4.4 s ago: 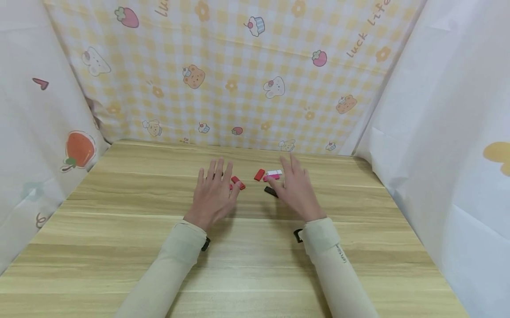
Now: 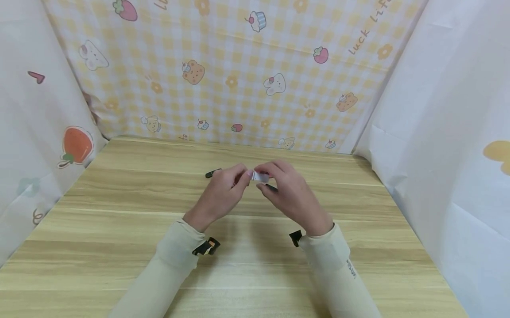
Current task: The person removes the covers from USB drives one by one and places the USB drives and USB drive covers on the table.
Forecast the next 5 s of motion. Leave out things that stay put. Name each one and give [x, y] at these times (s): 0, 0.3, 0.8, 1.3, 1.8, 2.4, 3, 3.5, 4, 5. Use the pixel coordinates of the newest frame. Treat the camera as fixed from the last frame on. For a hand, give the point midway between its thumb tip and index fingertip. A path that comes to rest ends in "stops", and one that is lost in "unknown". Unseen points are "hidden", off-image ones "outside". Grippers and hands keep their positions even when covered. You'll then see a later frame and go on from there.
white USB drive: [262, 178] [261, 177] [263, 174] [263, 174] [264, 174] [265, 174] [265, 175] [265, 174] [312, 159] [300, 183]
white USB cap: [253, 176] [253, 175] [254, 174] [254, 172] [255, 172] [256, 174] [257, 175] [256, 173] [178, 135] [245, 167]
left hand: [247, 180] [247, 179] [250, 179] [250, 177] [250, 178] [251, 179] [252, 179] [253, 178] [178, 140] [244, 170]
right hand: [255, 180] [253, 179] [256, 178] [256, 177] [257, 177] [259, 178] [261, 178] [260, 177] [308, 160] [297, 187]

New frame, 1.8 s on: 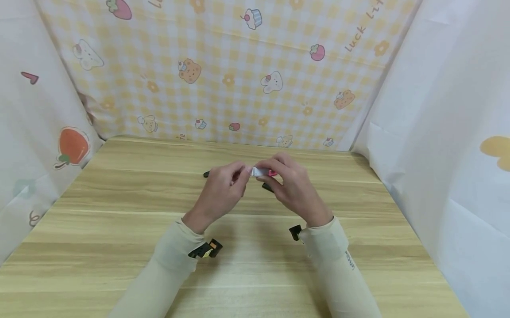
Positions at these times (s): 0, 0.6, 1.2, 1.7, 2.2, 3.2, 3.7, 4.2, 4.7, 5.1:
white USB drive: [261, 172] [262, 173] [263, 173] [262, 172] [310, 157] [298, 181] [292, 205] [296, 218] stops
white USB cap: [253, 170] [254, 172] [254, 173] [253, 171] [174, 134] [243, 165] [258, 184] [263, 194] [265, 197] [268, 202]
left hand: [248, 176] [249, 177] [250, 178] [250, 176] [174, 139] [242, 169] [258, 187] [264, 197] [265, 199] [269, 204]
right hand: [255, 175] [256, 176] [258, 176] [258, 175] [305, 158] [295, 185] [292, 209] [293, 220] [292, 224] [290, 217]

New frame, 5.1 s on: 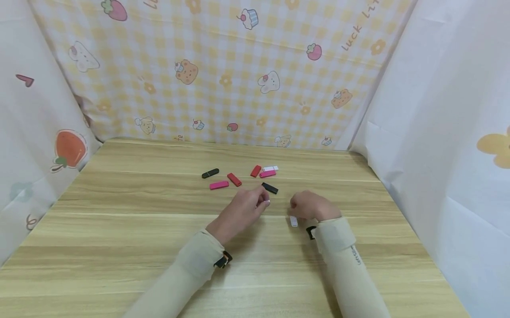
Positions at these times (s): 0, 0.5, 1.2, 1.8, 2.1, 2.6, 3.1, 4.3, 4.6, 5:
white USB cap: [267, 202] [276, 201] [283, 216] stops
black USB drive: [269, 187] [269, 187] [269, 187] [269, 187] [269, 187] [269, 187] [269, 187] [271, 193] [271, 194] [274, 196]
black USB cap: [276, 191] [276, 191] [276, 191] [276, 191] [276, 191] [276, 191] [276, 191] [267, 199] stops
left hand: [267, 204] [276, 203] [280, 215] [282, 216] [282, 216] [282, 215] [267, 196] [250, 188] stops
right hand: [289, 217] [291, 205] [294, 202] [293, 202] [292, 202] [290, 199] [276, 185] [271, 204] [267, 195] [270, 200]

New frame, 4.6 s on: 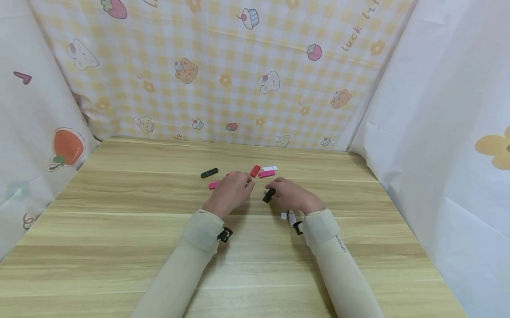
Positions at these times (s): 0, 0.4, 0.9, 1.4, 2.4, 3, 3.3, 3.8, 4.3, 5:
black USB drive: [270, 193] [273, 196] [276, 202] [280, 190] [271, 172] [270, 172] [270, 172] [269, 171] [270, 170] [300, 162]
black USB cap: [266, 199] [268, 202] [269, 204] [271, 189] [263, 171] [262, 171] [262, 170] [261, 170] [261, 169] [215, 144]
left hand: [249, 188] [250, 188] [249, 187] [242, 174] [256, 173] [255, 172] [255, 172] [254, 172] [252, 172] [206, 148]
right hand: [267, 195] [269, 200] [276, 203] [279, 194] [268, 175] [262, 176] [263, 176] [263, 176] [264, 174] [295, 166]

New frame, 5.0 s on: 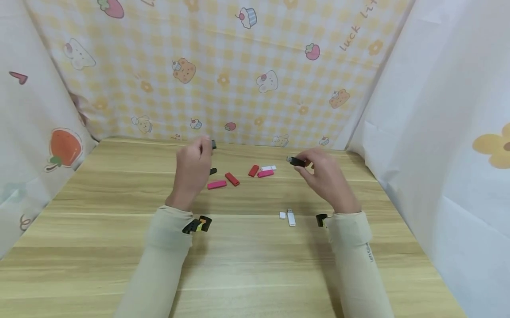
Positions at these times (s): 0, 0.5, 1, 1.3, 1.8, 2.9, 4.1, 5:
black USB drive: [298, 162] [281, 177] [270, 196] hidden hidden [270, 215] stops
black USB cap: [214, 144] [231, 154] [245, 166] [246, 168] [247, 169] [255, 184] [261, 215] [260, 214]
left hand: [204, 148] [225, 156] [240, 167] [243, 169] [246, 168] [252, 187] [258, 213] [240, 191]
right hand: [294, 165] [280, 183] [269, 203] [266, 213] [262, 219] [275, 205] [278, 198] [279, 197]

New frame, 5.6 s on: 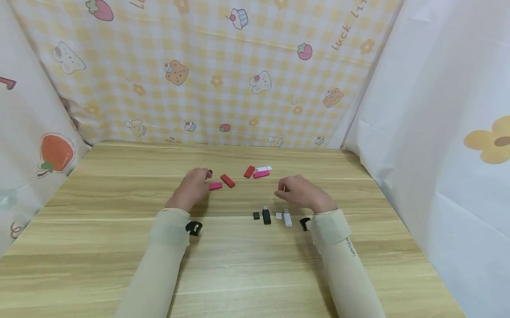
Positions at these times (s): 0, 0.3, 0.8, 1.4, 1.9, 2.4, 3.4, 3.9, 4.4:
pink USB drive: [215, 185] [215, 186] [215, 186] [224, 178] [243, 180] [255, 183] [257, 180] [258, 185] [274, 178]
pink USB cap: [206, 188] [207, 188] [207, 188] [215, 176] [235, 177] [250, 181] [251, 178] [252, 184] hidden
left hand: [207, 180] [202, 188] [202, 189] [214, 178] [233, 180] [252, 185] [250, 183] [249, 187] unknown
right hand: [275, 196] [274, 196] [274, 196] [275, 193] [263, 185] [252, 187] [254, 184] [254, 187] [271, 184]

